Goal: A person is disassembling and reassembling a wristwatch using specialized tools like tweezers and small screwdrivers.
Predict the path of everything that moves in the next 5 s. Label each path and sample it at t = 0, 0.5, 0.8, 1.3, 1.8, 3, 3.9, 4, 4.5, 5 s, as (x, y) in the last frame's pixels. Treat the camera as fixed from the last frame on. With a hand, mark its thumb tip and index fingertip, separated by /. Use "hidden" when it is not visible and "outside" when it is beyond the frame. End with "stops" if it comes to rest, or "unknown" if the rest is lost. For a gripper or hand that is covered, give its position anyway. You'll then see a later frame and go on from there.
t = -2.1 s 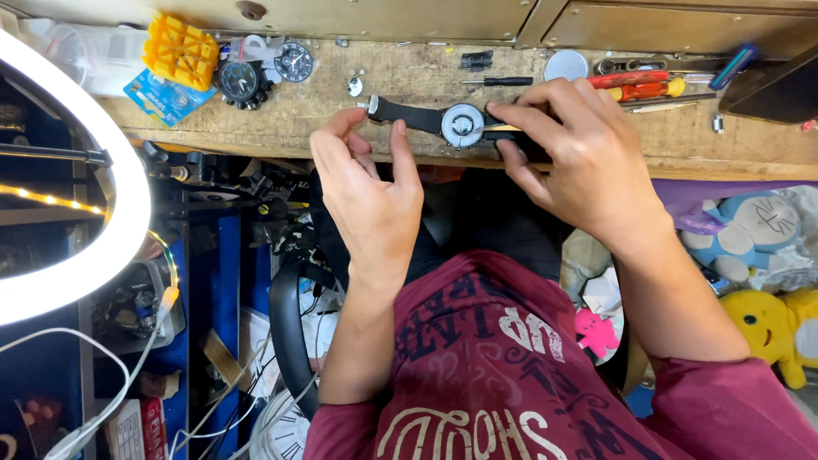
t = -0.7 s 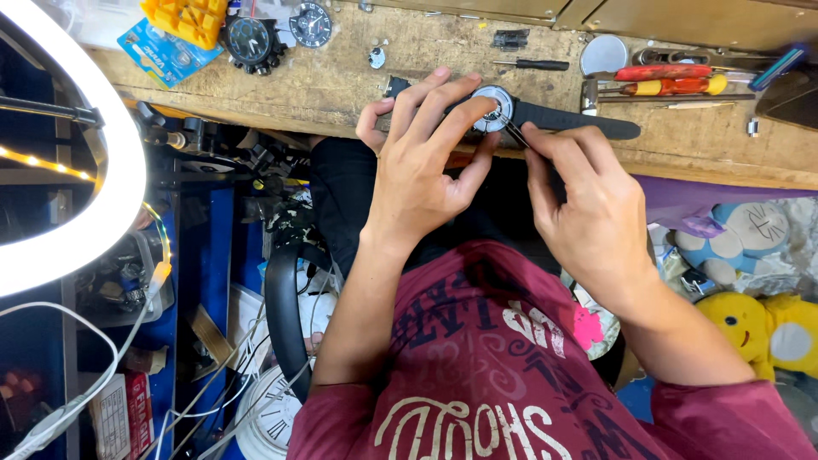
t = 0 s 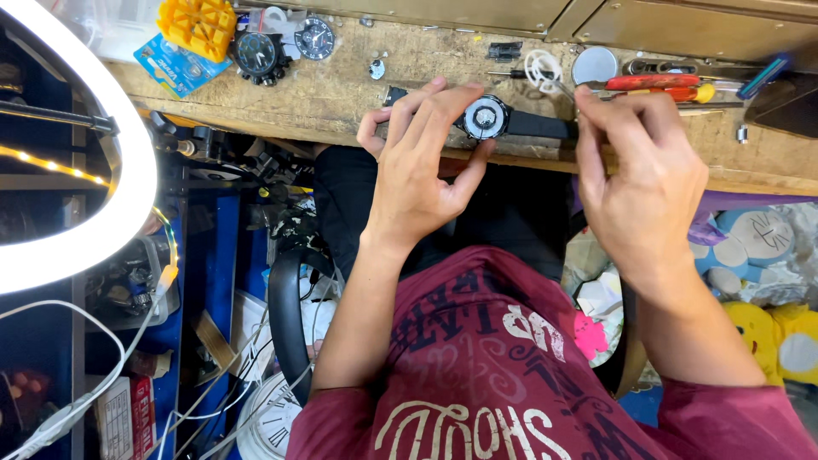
black wristwatch case with strap: (484, 118) (486, 117) (491, 118) (500, 138) (490, 168) (467, 186) (457, 195) stops
metal tweezers: (588, 105) (638, 107) (636, 141) (551, 118) (505, 128) (542, 181) (518, 198) (517, 199) (511, 199) (502, 192)
white plastic spacer ring: (543, 70) (566, 65) stops
small round watch movement: (484, 118) (486, 116) (491, 118) hidden hidden (467, 187) (458, 194) stops
left hand: (483, 137)/(484, 99) (474, 143)/(485, 94) (483, 144)/(492, 94) (495, 157)/(496, 100) (477, 174)/(483, 148) (469, 195)/(452, 164) (462, 198)/(449, 181) stops
right hand: (582, 112)/(580, 99) (638, 122)/(627, 86) (613, 134)/(627, 107) (545, 139)/(562, 115) (520, 133)/(526, 122) (501, 193)/(512, 189) (493, 202)/(503, 195) stops

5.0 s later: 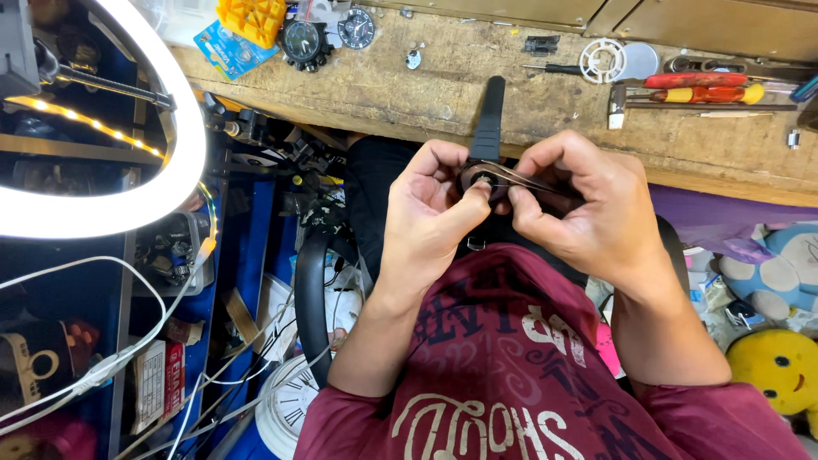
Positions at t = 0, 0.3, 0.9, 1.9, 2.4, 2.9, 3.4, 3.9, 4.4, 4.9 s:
black wristwatch case with strap: (482, 180) (486, 175) (493, 169) (486, 97) (487, 98) (493, 97) (489, 64) (460, 40) stops
metal tweezers: (527, 180) (543, 174) (565, 155) (595, 106) (593, 106) (618, 103) (621, 101) (618, 101) (581, 112) (534, 120)
small round watch movement: (483, 180) (489, 175) (497, 168) hidden hidden hidden hidden hidden hidden hidden
thin watch crown stem: hidden (512, 179) (530, 172) hidden hidden hidden hidden hidden hidden hidden
left hand: (486, 184)/(474, 172) (490, 182)/(478, 165) (501, 179)/(483, 160) (478, 112)/(503, 81) (496, 125)/(507, 81) (498, 112)/(501, 59) (503, 85)/(486, 10) (456, 67)/(468, 22) (463, 73)/(475, 44) (484, 115)/(481, 83)
right hand: (518, 195)/(527, 181) (523, 188)/(536, 177) (549, 175)/(555, 170) (573, 104)/(583, 103) (569, 105)/(578, 99) (593, 93)/(598, 93) (599, 88)/(604, 91) (598, 88)/(610, 88) (571, 110)/(574, 103) (534, 116)/(531, 110)

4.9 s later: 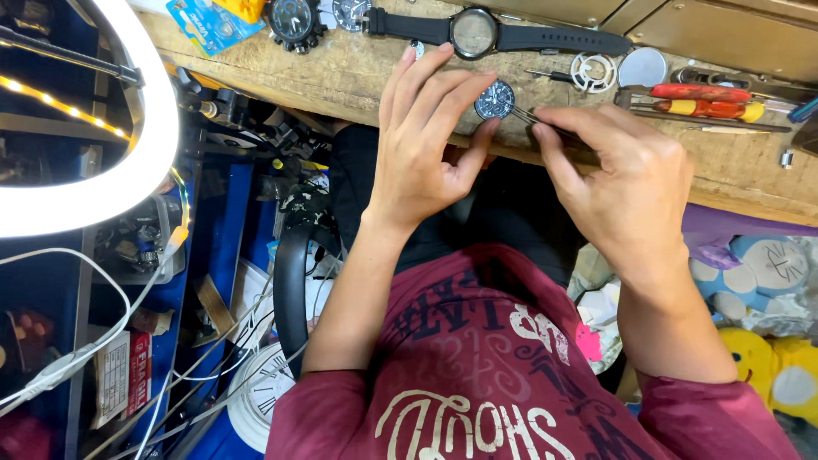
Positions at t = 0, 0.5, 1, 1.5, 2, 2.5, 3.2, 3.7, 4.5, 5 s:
dark watch dial with white markings: (493, 100) (491, 101) (489, 101) (489, 100) (491, 101) (508, 95) (514, 95) (515, 94) (508, 99) (506, 98)
left hand: (492, 116)/(492, 81) (490, 113)/(495, 90) (494, 114)/(493, 97) (493, 114)/(492, 97) (493, 114)/(497, 91) (495, 112)/(504, 100) stops

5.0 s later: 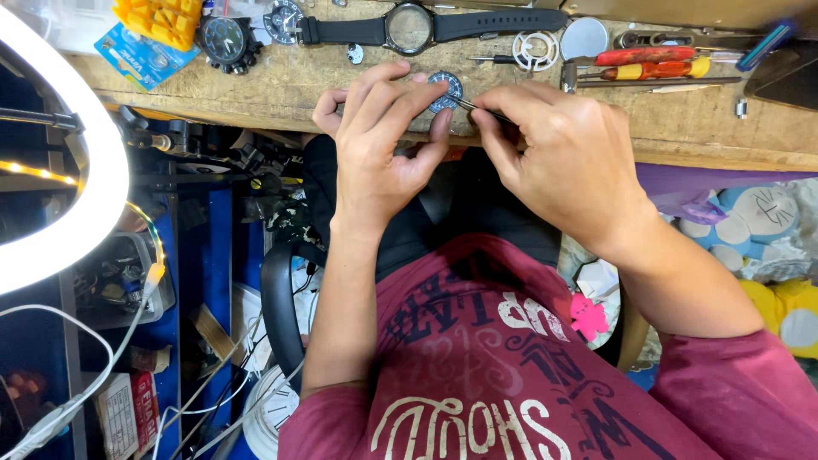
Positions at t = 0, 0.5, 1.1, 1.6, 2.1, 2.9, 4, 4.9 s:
metal tweezers: (487, 112) (484, 113) (482, 113) (484, 116) (482, 111) (490, 104) (486, 97) (464, 125)
dark watch dial with white markings: (444, 92) (446, 91) (447, 90) (444, 91) (443, 90) (445, 91) (440, 91) (427, 109)
left hand: (446, 107)/(449, 92) (446, 105)/(451, 93) (446, 104)/(453, 92) (445, 107)/(447, 88) (444, 107)/(447, 91) (444, 105)/(450, 84) (443, 104)/(429, 63) (435, 126)/(405, 84)
right hand: (481, 111)/(480, 107) (486, 113)/(482, 112) (483, 113)/(482, 109) (481, 112)/(477, 111) (478, 113)/(474, 104) (490, 107)/(486, 96) (467, 105)/(465, 78) (461, 112)/(454, 116)

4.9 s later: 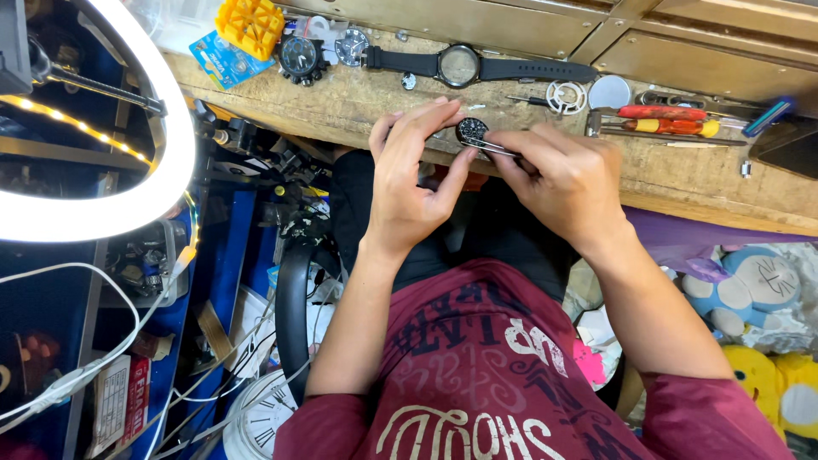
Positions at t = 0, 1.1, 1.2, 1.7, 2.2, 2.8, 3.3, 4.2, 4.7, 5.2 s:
metal tweezers: (500, 151) (578, 122) (577, 120) (563, 122) (553, 142) (557, 141) (566, 132) (546, 120) (534, 115) (577, 131)
dark watch dial with white markings: (472, 132) (488, 115) (499, 110) (508, 109) (509, 120) (501, 113) (500, 111) (500, 129) (496, 119) (443, 118)
small round watch movement: hidden hidden hidden hidden hidden hidden hidden hidden (503, 119) (549, 125)
left hand: (475, 147)/(457, 107) (492, 136)/(465, 82) (500, 136)/(464, 76) (486, 128)/(476, 84) (498, 136)/(499, 81) (498, 137)/(501, 89) (506, 136)/(500, 88) (503, 133)/(513, 109) (503, 126)/(511, 90) (447, 134)/(454, 80)
right hand: (498, 139)/(491, 142) (543, 122)/(558, 102) (530, 121)/(544, 102) (505, 114)/(526, 95) (510, 128)/(528, 103) (510, 119)/(524, 88) (514, 114)/(517, 94) (516, 126)/(520, 114) (526, 121)/(515, 105) (567, 127)/(553, 111)

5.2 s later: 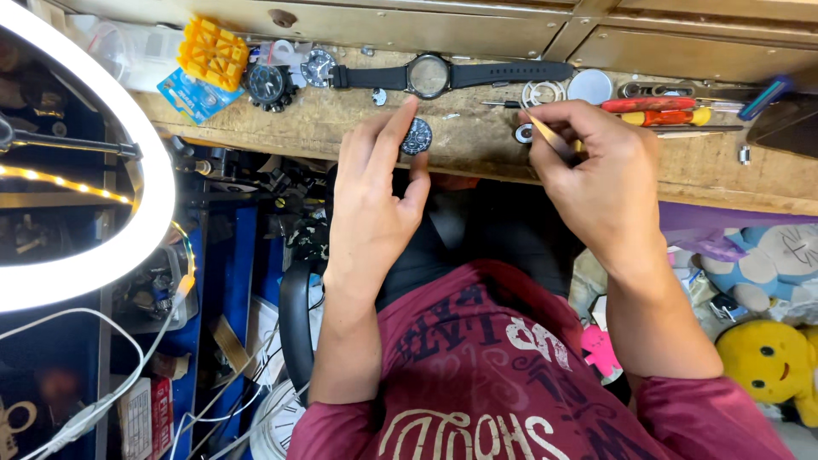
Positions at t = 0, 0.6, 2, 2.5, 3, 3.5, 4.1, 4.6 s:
metal tweezers: (552, 138) (535, 144) (597, 106) (610, 95) (624, 99) (641, 110) stops
small round watch movement: (524, 133) (505, 137) stops
left hand: (417, 154)/(414, 102) (426, 160)/(423, 103) (422, 175)/(400, 145) (421, 169)/(402, 145) (416, 165)/(403, 147) (416, 166)/(403, 152) (292, 107)/(268, 88) (304, 99)/(304, 53)
right hand: (542, 134)/(525, 120) (510, 131)/(511, 119) (604, 107)/(592, 92) (620, 103)/(606, 79) (621, 102)/(625, 66) (624, 110)/(635, 91) (619, 107)/(634, 90) (615, 108)/(631, 92)

